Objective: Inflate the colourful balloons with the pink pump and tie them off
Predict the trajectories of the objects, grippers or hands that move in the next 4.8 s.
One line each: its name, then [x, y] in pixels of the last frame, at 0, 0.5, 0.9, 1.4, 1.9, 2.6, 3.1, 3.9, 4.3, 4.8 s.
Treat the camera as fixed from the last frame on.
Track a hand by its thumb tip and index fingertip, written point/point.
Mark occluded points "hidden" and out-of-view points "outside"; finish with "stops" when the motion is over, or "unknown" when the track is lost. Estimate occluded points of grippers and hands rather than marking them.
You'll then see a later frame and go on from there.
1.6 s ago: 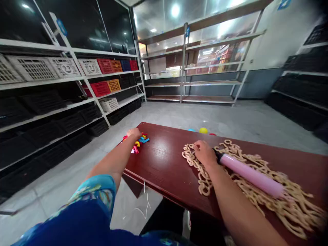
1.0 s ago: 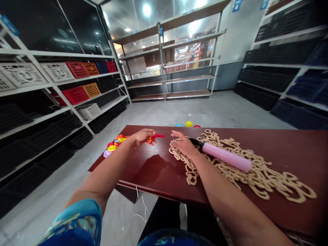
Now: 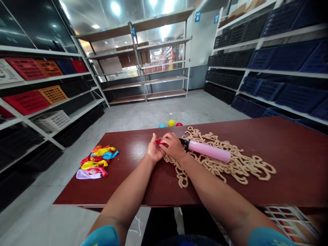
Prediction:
red balloon with gold print: [159, 141] [144, 141] [142, 142] [140, 142] [140, 143] [131, 143] [125, 129] [125, 115] [95, 104] [113, 122]
pink hand pump: [206, 150] [195, 146] [198, 145] [183, 152] [178, 150] [161, 142] [165, 138] [168, 136] [168, 134] [167, 138]
left hand: [157, 134]/[165, 137] [146, 134]/[147, 131] [146, 135]/[146, 132] [145, 135]/[146, 132] [149, 135]/[148, 133] [130, 136]/[136, 143] [131, 115]/[134, 124] [144, 106]/[147, 118] [120, 99]/[120, 110] [133, 115]/[137, 126]
right hand: [161, 144]/[161, 143] [184, 140]/[187, 134] [203, 156]/[204, 147] [191, 161]/[189, 151] [183, 159]/[183, 148] [169, 151]/[169, 138] [172, 145]/[175, 138] [170, 145]/[174, 138] [173, 142]/[175, 136] [172, 145]/[175, 139]

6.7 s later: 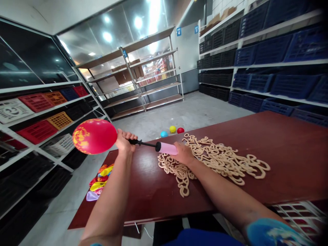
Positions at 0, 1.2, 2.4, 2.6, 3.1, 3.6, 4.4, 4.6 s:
red balloon with gold print: [95, 136] [115, 141] [103, 144] [70, 144] [109, 145] [61, 147] [89, 149] [56, 146]
left hand: [120, 128]/[123, 139] [136, 133]/[140, 143] [128, 137]/[133, 147] [109, 134]/[113, 145] [133, 137]/[137, 146] [105, 135]/[107, 146] [122, 138]/[124, 147] [105, 134]/[106, 144]

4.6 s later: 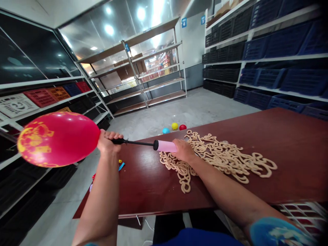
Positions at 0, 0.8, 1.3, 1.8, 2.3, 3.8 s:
red balloon with gold print: [58, 139] [86, 146] [94, 141] [81, 147] [95, 144] [86, 147]
left hand: [106, 129]/[107, 139] [121, 134]/[124, 143] [126, 131]/[129, 140] [119, 132]/[123, 142] [129, 133]/[132, 142] [123, 136]/[125, 143]

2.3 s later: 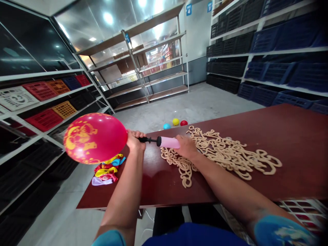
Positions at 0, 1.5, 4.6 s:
red balloon with gold print: [95, 138] [87, 141] [168, 127]
pink hand pump: [168, 142] [167, 143] [207, 144]
left hand: [130, 128]/[133, 137] [123, 130]/[126, 138] [160, 139]/[160, 141]

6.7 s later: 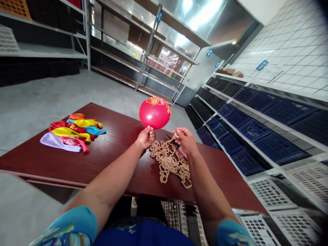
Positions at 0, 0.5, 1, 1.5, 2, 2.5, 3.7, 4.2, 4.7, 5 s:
red balloon with gold print: [155, 113] [160, 109] [164, 126] [150, 127] [155, 127] [182, 135] [158, 131] [158, 127] [162, 125] [160, 130]
beige tying string: [173, 138] [168, 141] [159, 141] [152, 136] [149, 140] [155, 143] [156, 148] [159, 147] stops
left hand: [151, 125]/[152, 129] [157, 126]/[158, 130] [159, 137]/[159, 144] [145, 141]/[144, 146] [151, 140]/[150, 141] [161, 143]/[159, 145] [153, 146]/[154, 152] [160, 145]/[161, 152] stops
right hand: [179, 130]/[178, 129] [170, 138]/[169, 136] [160, 143]/[160, 141] [157, 125]/[156, 126] [162, 142]/[157, 147] unknown

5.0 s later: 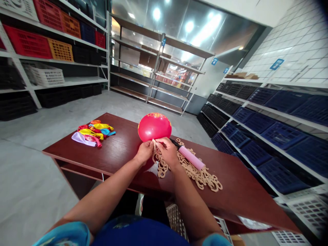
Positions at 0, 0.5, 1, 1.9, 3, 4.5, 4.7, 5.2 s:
red balloon with gold print: [155, 128] [155, 127] [150, 132] [150, 125] hidden hidden hidden hidden
pink hand pump: [190, 156] [190, 156] [190, 156] [190, 156] [190, 156] [186, 151] [177, 147] [165, 147]
beige tying string: [154, 143] [156, 143] [163, 146] [162, 132] hidden hidden hidden hidden
yellow balloon: [102, 126] [102, 126] [102, 126] [102, 126] [130, 135] [142, 134] [142, 134] [139, 131]
left hand: [156, 141]/[158, 146] [156, 141]/[157, 148] [164, 150]/[160, 156] [133, 138]/[135, 138] [131, 126]/[130, 129] [143, 130]/[144, 127] stops
right hand: [158, 143]/[156, 141] [161, 141]/[159, 142] [168, 139]/[166, 140] [167, 128]/[167, 129] [136, 142]/[140, 128] [187, 157]/[191, 152] [181, 155]/[183, 147] [169, 156]/[171, 147]

